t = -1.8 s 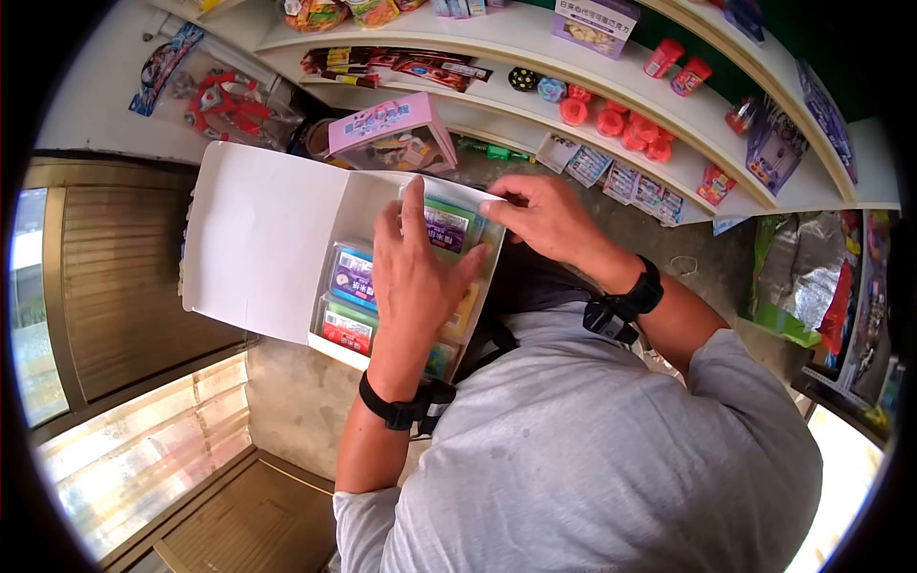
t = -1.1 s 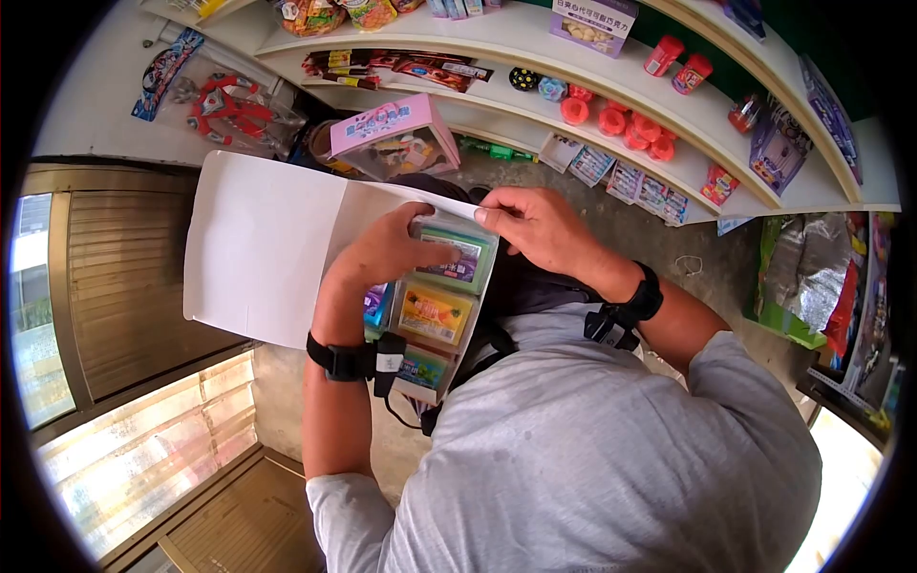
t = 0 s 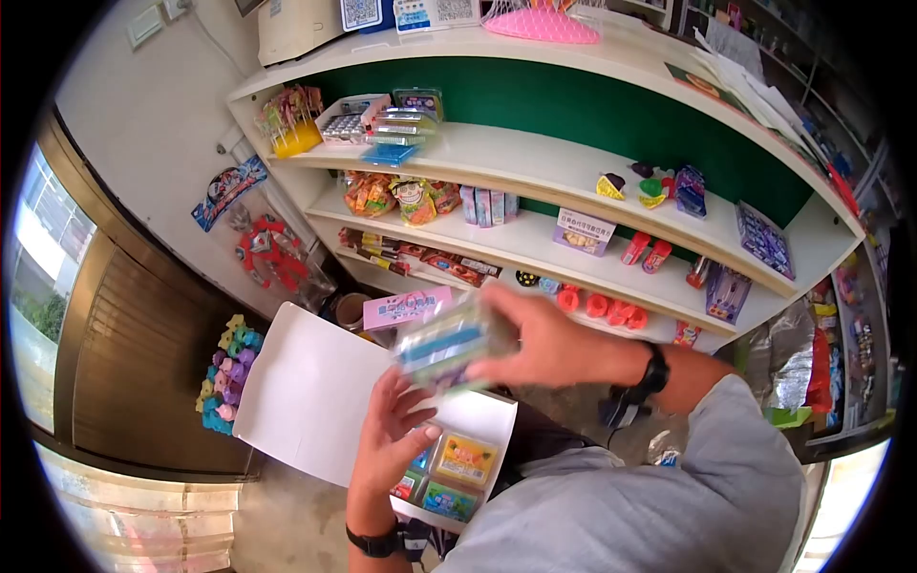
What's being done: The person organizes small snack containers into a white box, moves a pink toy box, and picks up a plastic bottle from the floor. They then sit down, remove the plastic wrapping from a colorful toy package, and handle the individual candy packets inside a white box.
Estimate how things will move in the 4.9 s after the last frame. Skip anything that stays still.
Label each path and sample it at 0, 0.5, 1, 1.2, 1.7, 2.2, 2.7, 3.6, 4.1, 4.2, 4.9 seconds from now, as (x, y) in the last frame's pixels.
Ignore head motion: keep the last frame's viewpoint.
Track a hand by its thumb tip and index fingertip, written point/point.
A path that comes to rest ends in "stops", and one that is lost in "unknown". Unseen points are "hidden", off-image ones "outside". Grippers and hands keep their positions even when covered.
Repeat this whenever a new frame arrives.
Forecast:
stack of clear snack containers: (453, 344) (462, 118) (451, 127) (452, 127) (436, 123) stops
green snack container with purple label: (456, 365) (469, 131) (452, 138) (452, 138) (444, 135) (484, 107) (452, 121) (450, 138) (443, 134) (435, 135) hidden
left hand: (436, 426)/(405, 368) (375, 465)/(370, 435) (370, 465)/(364, 438) (363, 459)/(354, 431) (373, 461)/(368, 434) (373, 462)/(368, 437) (377, 465)/(371, 440) (383, 465)/(376, 442) stops
right hand: (474, 375)/(473, 316) (476, 126)/(498, 113) (467, 135)/(499, 100) (477, 126)/(504, 102) (466, 151)/(489, 154) (517, 94)/(522, 90) (464, 97)/(453, 94) (470, 151)/(467, 114) (461, 149)/(469, 116) (456, 146)/(459, 113) (418, 161)/(411, 119)

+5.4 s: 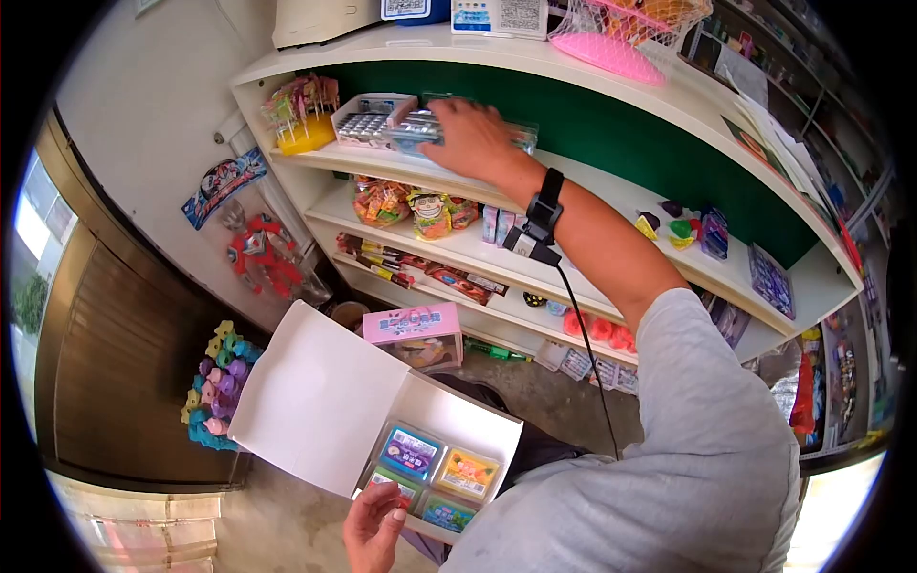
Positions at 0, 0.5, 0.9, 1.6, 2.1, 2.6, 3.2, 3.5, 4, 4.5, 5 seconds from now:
green snack container with purple label: hidden (483, 160) (483, 160) (483, 160) hidden hidden hidden hidden (543, 156) hidden hidden
blue snack container: (415, 145) (425, 130) (417, 150) (408, 157) (481, 154) (488, 154) stops
row of clear greenish snack containers: (415, 126) (439, 121) (427, 119) (430, 120) (428, 137) stops
right hand: (427, 150)/(433, 109) (421, 127)/(431, 99) (424, 145)/(434, 124) (414, 179)/(408, 142) (478, 184)/(475, 147) (490, 180)/(482, 146) (502, 181)/(508, 127) (496, 177)/(500, 129) (522, 174)/(554, 132) (511, 179)/(513, 134) (496, 195)/(503, 183)

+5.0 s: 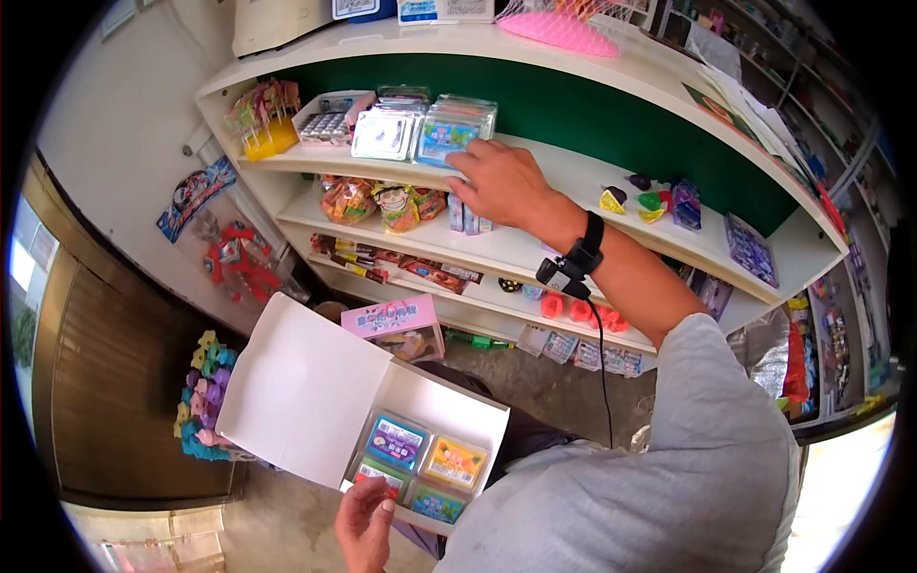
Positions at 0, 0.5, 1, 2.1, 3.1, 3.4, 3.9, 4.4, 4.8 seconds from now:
white cardboard box with lid: (371, 410) (366, 427) (368, 429) (327, 428) (312, 403) (317, 411) (333, 361) (339, 392) (353, 394)
left hand: (387, 501)/(378, 482) (337, 488)/(318, 479) (347, 486)/(341, 475) (305, 554)/(285, 554) (326, 572)/(319, 570) outside outside outside outside/(330, 568)
right hand: (454, 180)/(461, 168) (445, 407)/(442, 371) (465, 420)/(448, 399) (387, 424)/(386, 422) (373, 409)/(356, 396) (394, 412)/(374, 407) (395, 369)/(385, 359) (375, 384)/(374, 385) (488, 397)/(493, 391)

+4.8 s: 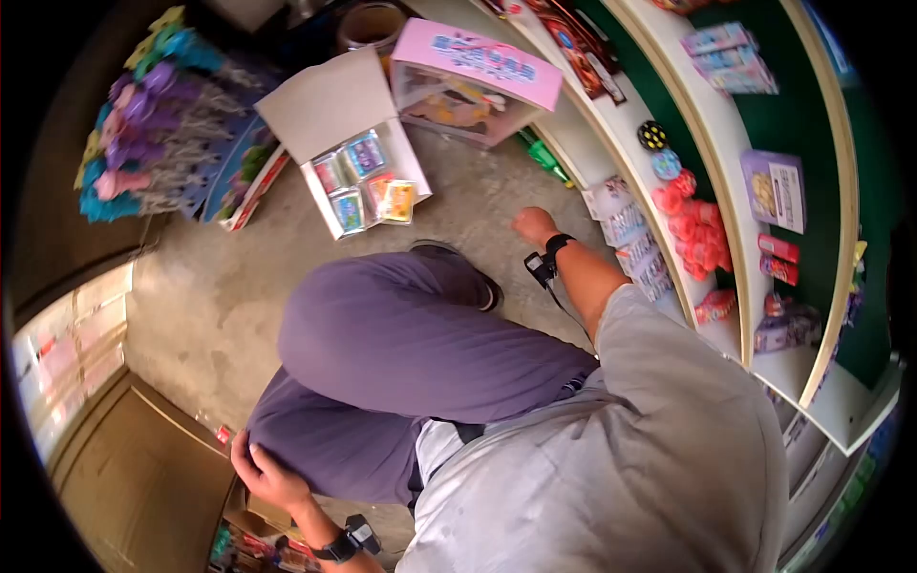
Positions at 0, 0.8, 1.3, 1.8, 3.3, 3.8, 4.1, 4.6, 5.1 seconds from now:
green plastic bottle: (546, 158) (519, 158) (516, 237) (134, 411) hidden (130, 331) stops
left hand: (252, 448)/(243, 433) (243, 433)/(238, 419) (247, 446)/(240, 436) (283, 506)/(273, 500) outside unknown
right hand: (512, 227)/(520, 223) (511, 173)/(529, 155) (535, 276)/(539, 263) (211, 394)/(173, 349) (715, 422)/(719, 408) unknown

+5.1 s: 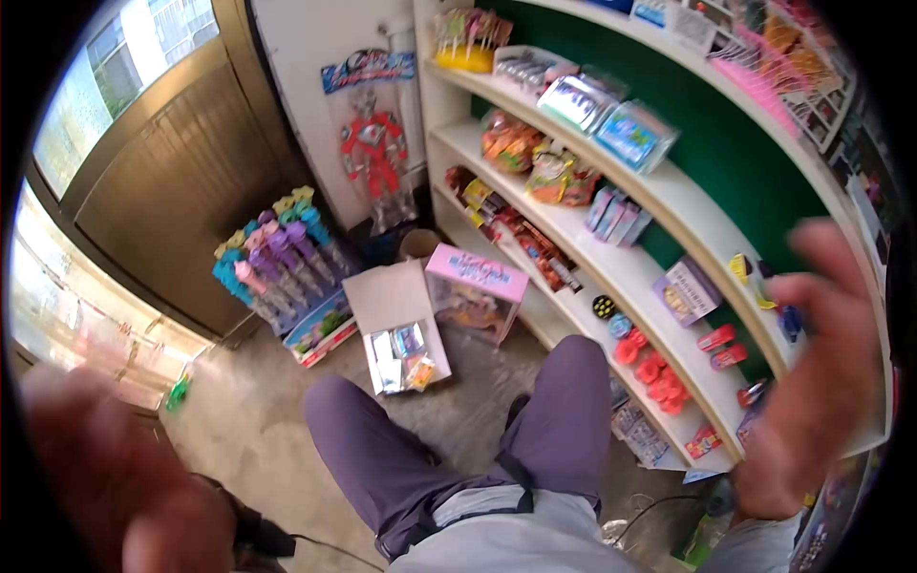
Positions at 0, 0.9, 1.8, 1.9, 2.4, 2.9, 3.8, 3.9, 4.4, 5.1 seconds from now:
yellow snack container: (420, 372) (420, 372) (420, 372) (420, 372) (420, 363) (413, 358) (407, 363) stops
left hand: (179, 444)/(95, 363) (323, 408)/(317, 408) (412, 403)/(410, 395) (419, 398)/(420, 390) (431, 375)/(435, 366) (427, 363)/(428, 353) (416, 348)/(420, 339) (422, 351)/(424, 344) (430, 367)/(427, 361) (426, 355)/(420, 341)
right hand: (717, 393)/(774, 311) (554, 345)/(564, 325) (553, 343)/(559, 325) (556, 335)/(560, 321) (567, 317)/(562, 302) (566, 317)/(563, 304) (573, 320)/(572, 309) stops

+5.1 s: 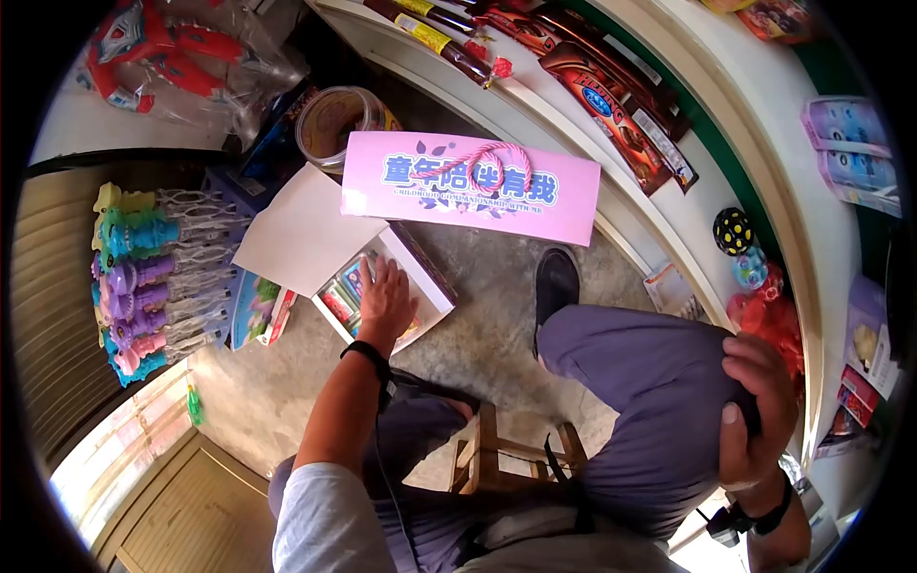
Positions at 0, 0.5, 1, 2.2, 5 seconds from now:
left hand: (414, 295)/(397, 272) (456, 419)/(447, 391) (446, 470)/(442, 457) (441, 476)/(432, 456) unknown
right hand: (732, 413)/(734, 367) (721, 436)/(735, 412) (688, 466)/(706, 440) unknown

